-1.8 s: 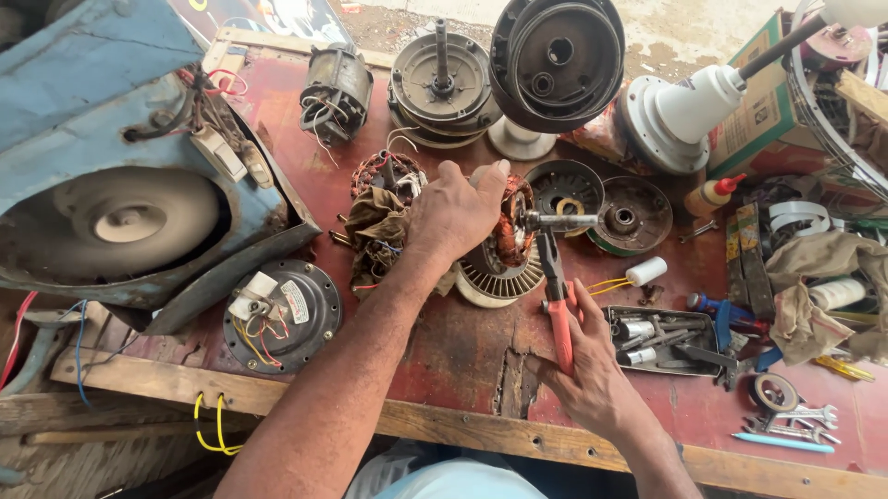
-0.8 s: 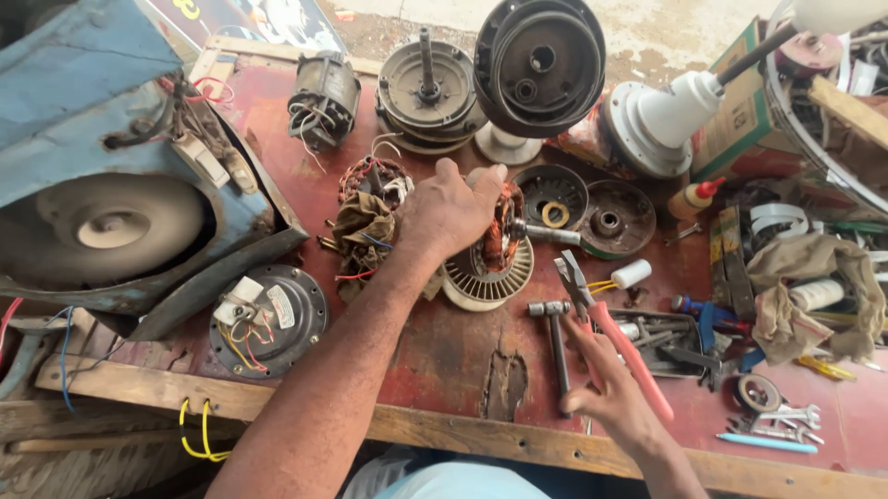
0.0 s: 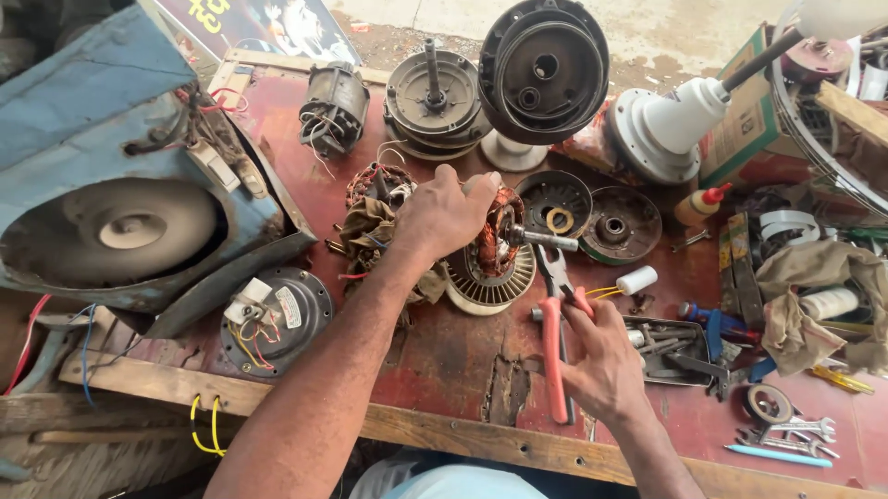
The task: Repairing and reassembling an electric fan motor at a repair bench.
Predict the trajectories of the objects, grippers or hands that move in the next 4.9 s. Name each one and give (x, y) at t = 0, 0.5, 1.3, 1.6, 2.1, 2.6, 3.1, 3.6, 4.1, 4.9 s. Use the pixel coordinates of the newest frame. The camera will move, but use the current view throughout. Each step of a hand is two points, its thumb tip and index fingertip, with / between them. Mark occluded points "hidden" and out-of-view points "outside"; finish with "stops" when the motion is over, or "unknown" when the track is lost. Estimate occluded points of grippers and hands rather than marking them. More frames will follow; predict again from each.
red-handled pliers: (562, 308) (583, 230) (547, 187) (545, 177) (512, 174) (567, 205) (514, 306) (520, 294) (519, 292) (509, 308)
copper-wound fan motor with shaft: (499, 231) (493, 234) (507, 253) (498, 249) (482, 255) stops
round metal bearing plate: (508, 231) (503, 234) (510, 247) (502, 244) (490, 246) stops
left hand: (492, 178)/(449, 187) (483, 180)/(451, 196) (480, 204)/(514, 225) (471, 196)/(463, 238) (454, 182)/(476, 210) (551, 277)/(552, 253) (495, 362)/(508, 327) (506, 345)/(515, 338) (512, 338)/(527, 329) (496, 368)/(543, 315)
right hand: (539, 356)/(564, 303) (556, 258)/(569, 230) (543, 231)/(556, 206) (539, 221)/(550, 197) (507, 220)/(523, 190) (589, 260)/(579, 249) (560, 354)/(563, 319) (563, 337)/(563, 312) (566, 330)/(562, 305) (585, 268)/(585, 248)

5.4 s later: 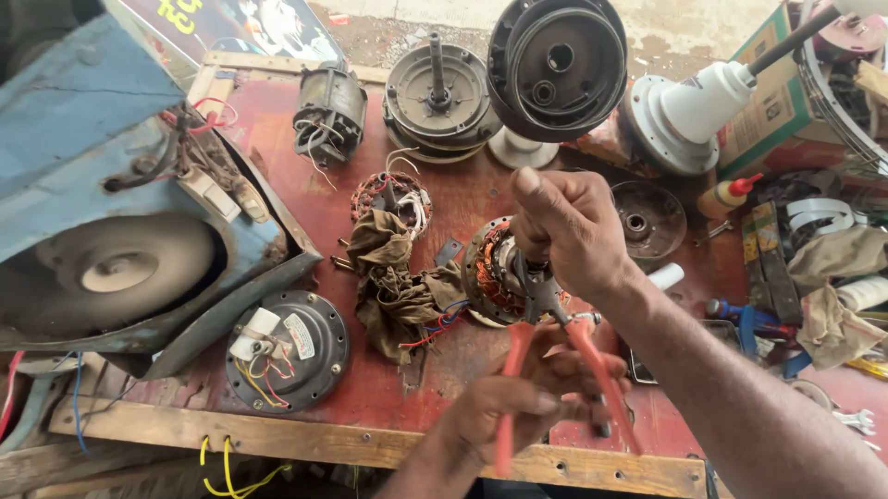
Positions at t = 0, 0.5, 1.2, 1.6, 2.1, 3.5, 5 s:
red-handled pliers: (547, 327) (568, 332) (557, 328) (596, 318) (545, 325) (554, 321) (544, 339)
copper-wound fan motor with shaft: (508, 272) (507, 276) (506, 278) (513, 281) (513, 278) (513, 271) (522, 285)
left hand: (548, 404)/(587, 331) (632, 381)/(633, 322) (575, 410)/(610, 345) (667, 342)/(657, 315) (536, 397)/(581, 332) (553, 410)/(612, 334) (557, 382)/(521, 353)
right hand: (532, 177)/(556, 231) (534, 168)/(544, 226) (543, 170)/(563, 226) (552, 151)/(565, 213) (582, 157)/(567, 231) (575, 169)/(577, 233) (568, 349)/(562, 362)

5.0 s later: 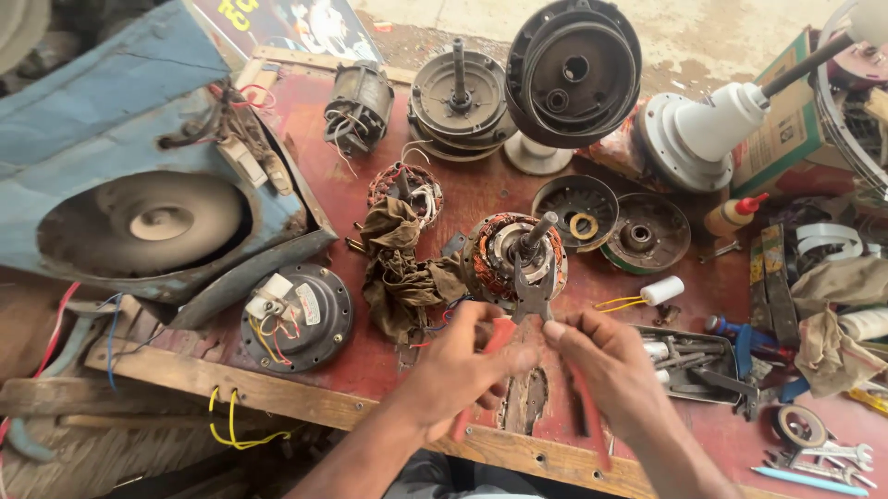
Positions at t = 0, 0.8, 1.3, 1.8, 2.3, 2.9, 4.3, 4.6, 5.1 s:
red-handled pliers: (531, 319) (430, 278) (440, 207) (467, 207) (473, 208) (468, 220) (476, 243) (484, 212) (486, 248)
copper-wound fan motor with shaft: (519, 258) (519, 258) (509, 262) (506, 263) (511, 261) (502, 266) (491, 266) (488, 260) (507, 253)
left hand: (533, 353)/(509, 332) (440, 311)/(428, 282) (377, 238)/(446, 164) (404, 233)/(492, 173) (422, 241)/(500, 199) (427, 247)/(485, 196) (440, 290)/(439, 234) (442, 205)/(479, 178) (464, 311)/(456, 237)
right hand: (554, 332)/(549, 345) (543, 244)/(542, 233) (536, 220)/(533, 201) (535, 225)/(534, 207) (543, 229)/(537, 210) (527, 268)/(532, 234) (545, 169)/(548, 229) (528, 186)/(532, 228) (537, 159)/(535, 208)

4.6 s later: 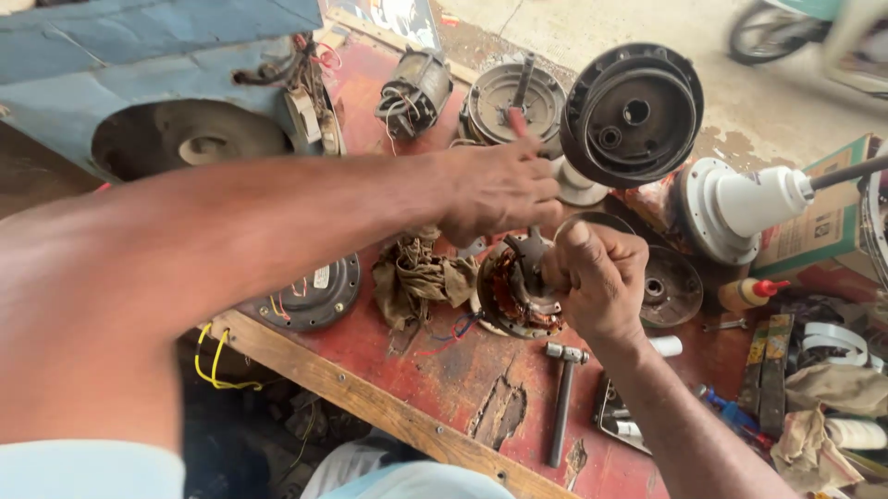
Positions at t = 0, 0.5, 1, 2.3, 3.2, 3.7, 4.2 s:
red-handled pliers: (524, 238) (518, 274) (522, 234) (524, 278) (508, 270) (512, 275) (499, 273)
copper-wound fan motor with shaft: (522, 288) (540, 286) (534, 291) (544, 296) (540, 300) stops
left hand: (485, 221)/(528, 205) (481, 331)/(492, 256) (476, 244)/(524, 214) (491, 302)/(518, 226) (481, 302)/(489, 248) (481, 305)/(497, 244) (463, 289)/(516, 217)
right hand: (584, 228)/(574, 268) (598, 203)/(581, 249) (571, 241)/(572, 284) (579, 201)/(578, 254) (606, 262)/(587, 248) (539, 201)/(536, 239) (542, 209)/(556, 231)

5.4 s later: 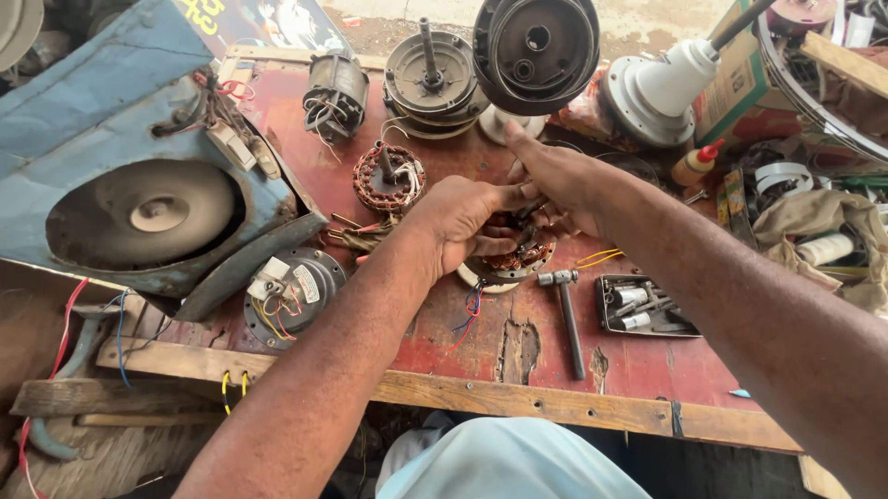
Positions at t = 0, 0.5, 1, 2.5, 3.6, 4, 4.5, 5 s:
red-handled pliers: (493, 226) (438, 223) stops
dirty brown rag: (372, 241) (372, 241) (372, 241) (372, 241) (365, 247) (380, 252) (414, 235) (414, 235)
left hand: (532, 187)/(529, 205) (535, 199)/(534, 211) (533, 201)/(537, 204) (460, 171)/(461, 179) (364, 235)/(376, 229) (394, 241)/(379, 197) (505, 242)/(495, 173) (503, 225)/(473, 190)
right hand: (516, 125)/(513, 184) (497, 150)/(502, 193) (510, 157)/(520, 192) (576, 247)/(578, 232) (402, 264)/(401, 249) (524, 258)/(526, 250) (558, 246)/(558, 208) (551, 223)/(557, 198)

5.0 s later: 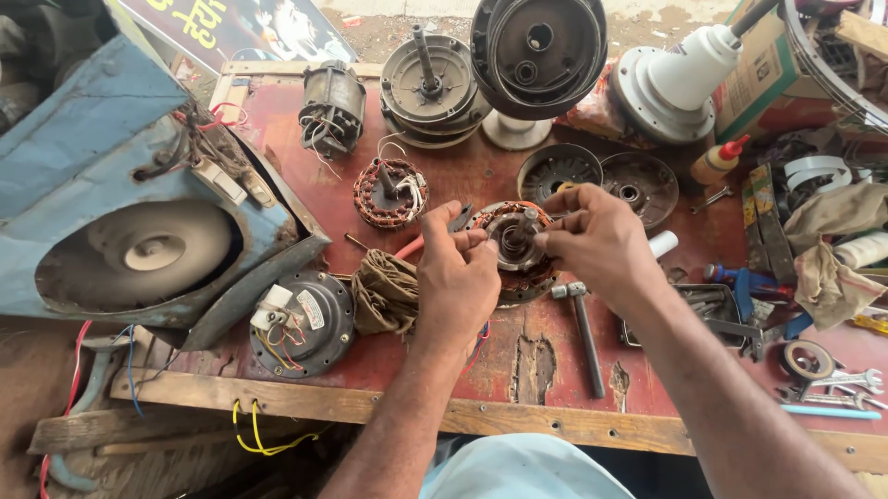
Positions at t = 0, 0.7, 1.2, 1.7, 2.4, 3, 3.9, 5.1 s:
dirty brown rag: (387, 291) (387, 291) (387, 291) (402, 271) (396, 192) (313, 225) (373, 202) (376, 226)
round metal bearing plate: (515, 240) (534, 160) (594, 144) (542, 178) stops
left hand: (489, 243)/(456, 207) (496, 150)/(506, 137) (462, 182)/(471, 175) (415, 293)/(408, 269) (394, 189)/(393, 170) (302, 182)/(320, 163) (361, 202)/(358, 169) (468, 273)/(466, 244)
right hand: (541, 236)/(547, 208) (571, 157)/(552, 140) (614, 144)/(612, 130) (602, 175)/(602, 163) (442, 189)/(420, 173) (348, 278)/(328, 217) (437, 202)/(430, 184) (518, 232)/(521, 213)

